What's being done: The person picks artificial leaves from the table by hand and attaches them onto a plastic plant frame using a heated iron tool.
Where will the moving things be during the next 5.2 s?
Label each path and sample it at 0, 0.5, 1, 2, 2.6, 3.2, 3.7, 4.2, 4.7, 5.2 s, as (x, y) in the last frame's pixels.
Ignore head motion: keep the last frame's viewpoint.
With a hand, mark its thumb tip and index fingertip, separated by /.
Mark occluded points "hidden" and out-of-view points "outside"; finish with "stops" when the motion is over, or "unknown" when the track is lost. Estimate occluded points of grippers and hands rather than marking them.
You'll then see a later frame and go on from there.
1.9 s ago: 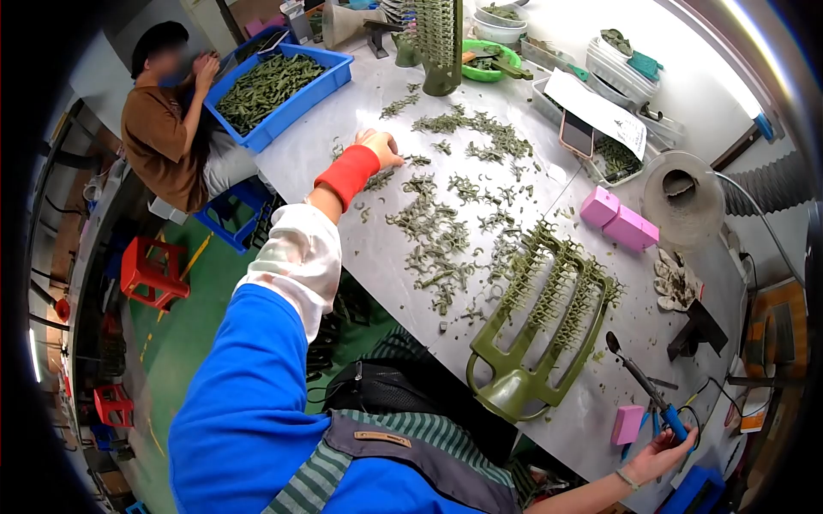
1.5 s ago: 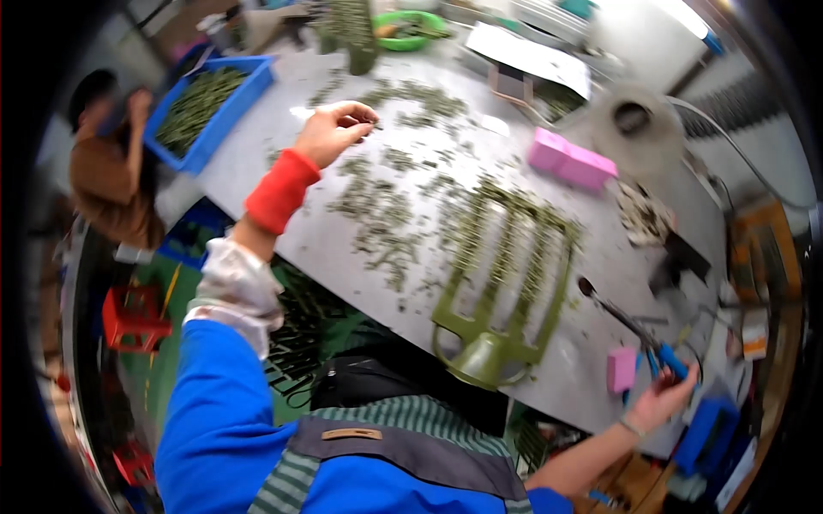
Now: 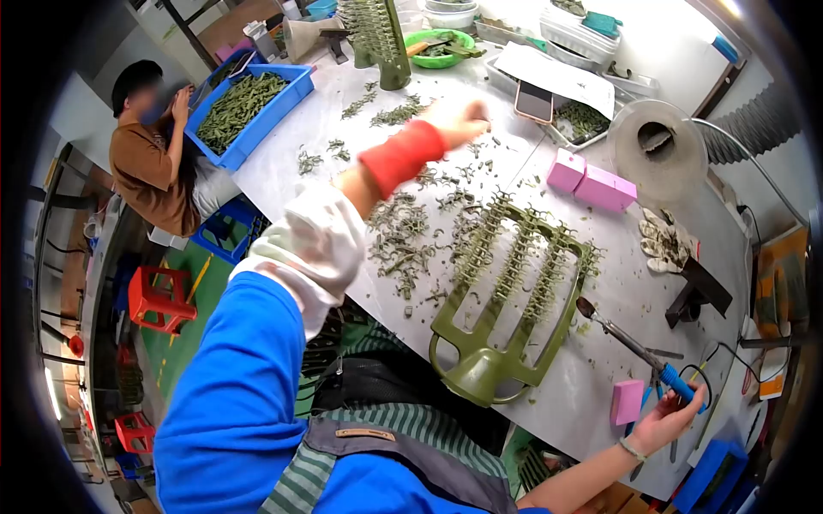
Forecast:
blue-handled soldering iron: (647, 357) (644, 361) (648, 370) (657, 373) (656, 373) (653, 371) (649, 377) (643, 356) (642, 348) (638, 367)
small green artificial leaf: hidden hidden hidden hidden hidden (349, 163) (405, 156) (596, 285) (595, 284) hidden
left hand: (489, 128)/(483, 121) (310, 144)/(328, 135) (314, 146)/(338, 139) (359, 98)/(373, 83) (330, 158)/(357, 150) (348, 169)/(342, 156) (402, 153)/(408, 147) (587, 280)/(594, 276) (588, 282)/(591, 281) (384, 140)/(376, 131)
right hand: (706, 390)/(692, 386) (677, 397)/(703, 395) (680, 404)/(703, 404) (689, 415)/(710, 411) (683, 422)/(707, 419) (685, 420)/(706, 419) (703, 423)/(695, 415) (699, 390)/(684, 389) (698, 383)/(684, 381) (700, 406)/(686, 400)

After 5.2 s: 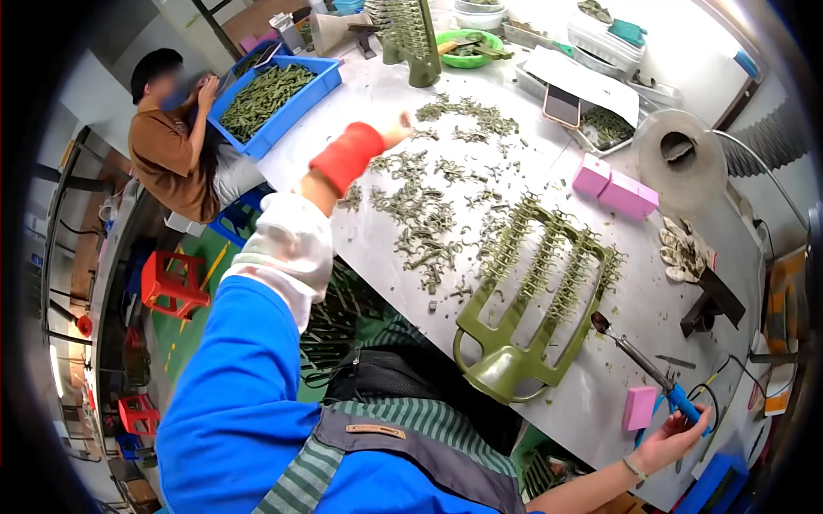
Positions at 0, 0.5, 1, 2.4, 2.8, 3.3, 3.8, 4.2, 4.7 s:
small green artificial leaf: hidden hidden (375, 160) (613, 291) hidden hidden hidden hidden hidden
small green artificial leaf: hidden hidden hidden hidden hidden hidden (598, 277) (614, 303) hidden
left hand: (414, 135)/(407, 125) (376, 166)/(371, 161) (372, 160)/(370, 155) (607, 291)/(614, 291) (480, 150)/(480, 145) (387, 160)/(388, 155) (588, 280)/(598, 273) (608, 302)/(612, 299) (608, 289)/(613, 278)

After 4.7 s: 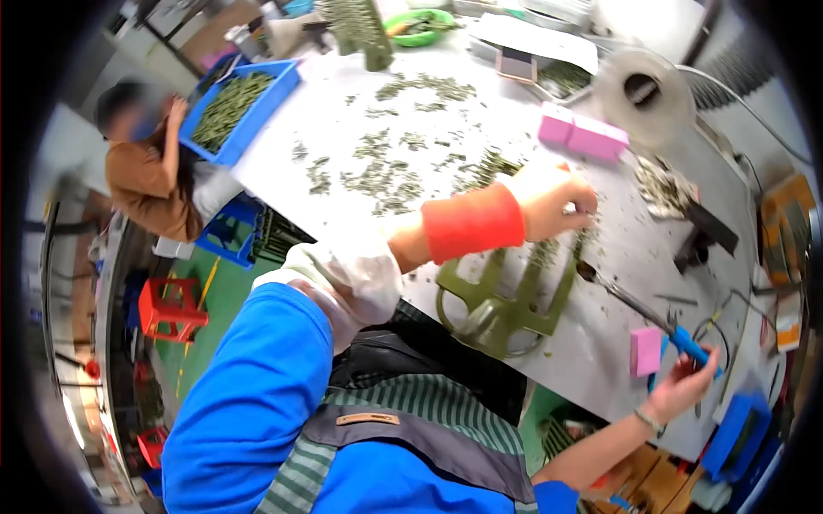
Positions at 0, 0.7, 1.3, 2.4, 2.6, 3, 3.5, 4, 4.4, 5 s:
blue-handled soldering iron: (652, 317) (649, 323) (654, 321) (655, 333) (654, 335) (662, 334) (664, 340) (661, 340) (650, 325) (650, 338)
small green artificial leaf: hidden hidden hidden hidden hidden hidden (368, 113) (502, 183) (590, 257) hidden
left hand: (584, 223)/(587, 211) (367, 148)/(352, 151) (571, 237)/(578, 229) (362, 128)/(369, 124) (349, 141)/(374, 127) (341, 154)/(367, 153) (366, 120)/(367, 110) (493, 185)/(504, 173) (581, 257)/(589, 252) (573, 237)/(582, 226)
right hand: (721, 352)/(704, 350) (720, 355)/(702, 354) (719, 353)/(702, 353) (720, 370)/(704, 367) (720, 373)/(705, 370) (723, 374)/(710, 370) (728, 384)/(718, 377) (725, 381)/(710, 377) (712, 360)/(697, 359) (719, 372)/(702, 370)

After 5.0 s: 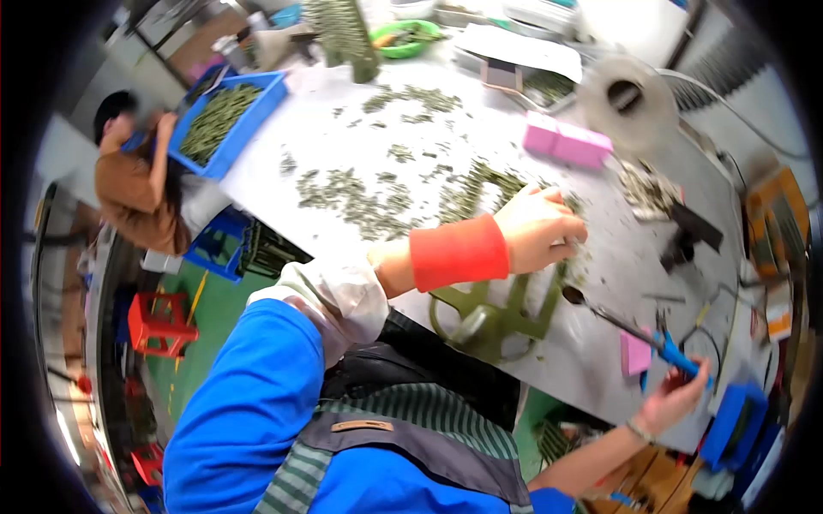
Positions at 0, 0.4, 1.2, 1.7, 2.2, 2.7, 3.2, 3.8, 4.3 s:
small green artificial leaf: hidden hidden hidden hidden hidden hidden (562, 256) (575, 271) hidden
left hand: (560, 243)/(568, 232) (354, 130)/(373, 115) (363, 110)/(362, 98) (353, 123)/(349, 116) (374, 124)/(371, 124) (373, 124)/(372, 115) (554, 256)/(562, 249) (569, 274)/(575, 267) (431, 111)/(429, 107)
right hand: (710, 364)/(693, 363) (711, 369)/(697, 365) (695, 369)/(719, 366) (718, 371)/(709, 369) (718, 379)/(711, 372) (717, 384)/(709, 378) (708, 369)/(692, 367) (699, 358)/(682, 357) (712, 379)/(698, 377)

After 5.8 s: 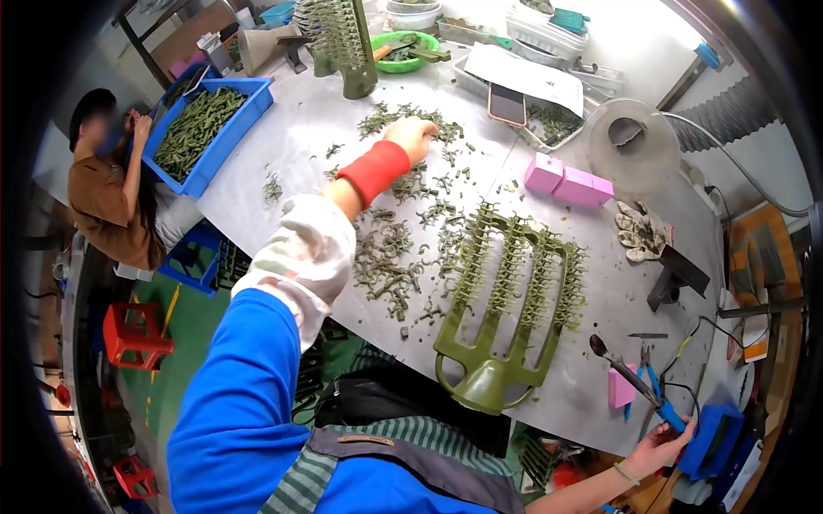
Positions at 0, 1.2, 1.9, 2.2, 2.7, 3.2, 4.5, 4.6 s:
blue-handled soldering iron: (643, 389) (645, 397) (625, 389) (623, 379) (634, 398) (643, 395) (621, 391) (621, 388)
left hand: (427, 135)/(433, 132) (423, 150)/(424, 142) (569, 337)/(578, 333) (565, 338)/(575, 333) (573, 286)/(580, 274) (442, 128)/(449, 124) (567, 346)/(577, 342) (566, 347)/(578, 343)
right hand: (696, 424)/(687, 419) (696, 428)/(686, 427) (681, 413)/(666, 412) (678, 402)/(663, 401) (691, 424)/(676, 421) (697, 424)/(685, 422) (677, 413)/(662, 413) (676, 411)/(662, 410)

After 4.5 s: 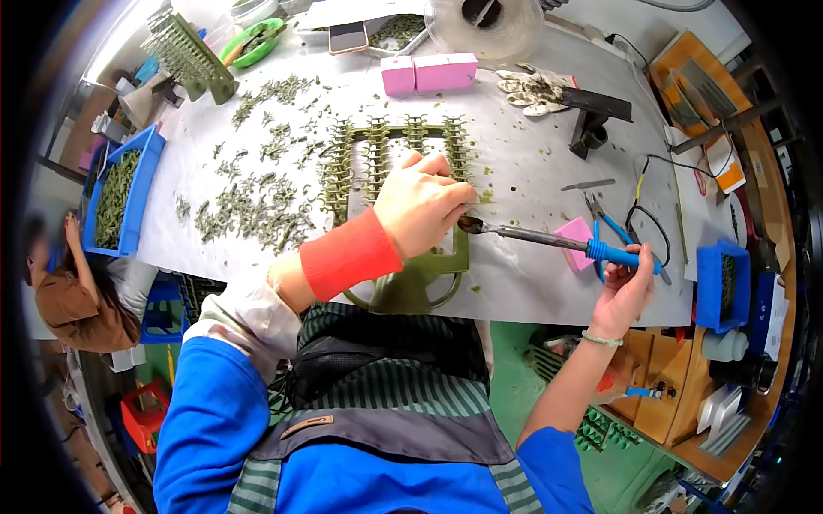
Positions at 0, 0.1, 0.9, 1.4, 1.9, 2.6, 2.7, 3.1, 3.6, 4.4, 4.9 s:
blue-handled soldering iron: (566, 243) (563, 240) (604, 268) (609, 271) (611, 269) (609, 260) (603, 256) (592, 257) (548, 250) (487, 224) (519, 239)
green plastic plant frame: (405, 254) (405, 254) (405, 254) (398, 231) (401, 210) (431, 191) stops
small green artificial leaf: hidden hidden hidden hidden hidden hidden hidden hidden (293, 210) (370, 218) hidden
left hand: (460, 210)/(468, 200) (461, 212)/(471, 202) (345, 322)/(350, 289) (351, 307)/(350, 290) (353, 303)/(352, 285) (307, 238)/(302, 228) (290, 223)/(288, 219) (321, 198)/(325, 188) (297, 219)/(304, 208) (363, 219)/(367, 213) (282, 195)/(281, 191)
right hand: (650, 246)/(632, 253) (648, 245)/(630, 249) (683, 287)/(667, 289) (684, 293)/(671, 294) (682, 295)/(670, 295) (684, 287)/(673, 287) (683, 282)/(672, 282) (677, 272)/(664, 275) (649, 250)/(630, 255) (591, 212)/(567, 222) (627, 223)/(598, 238)

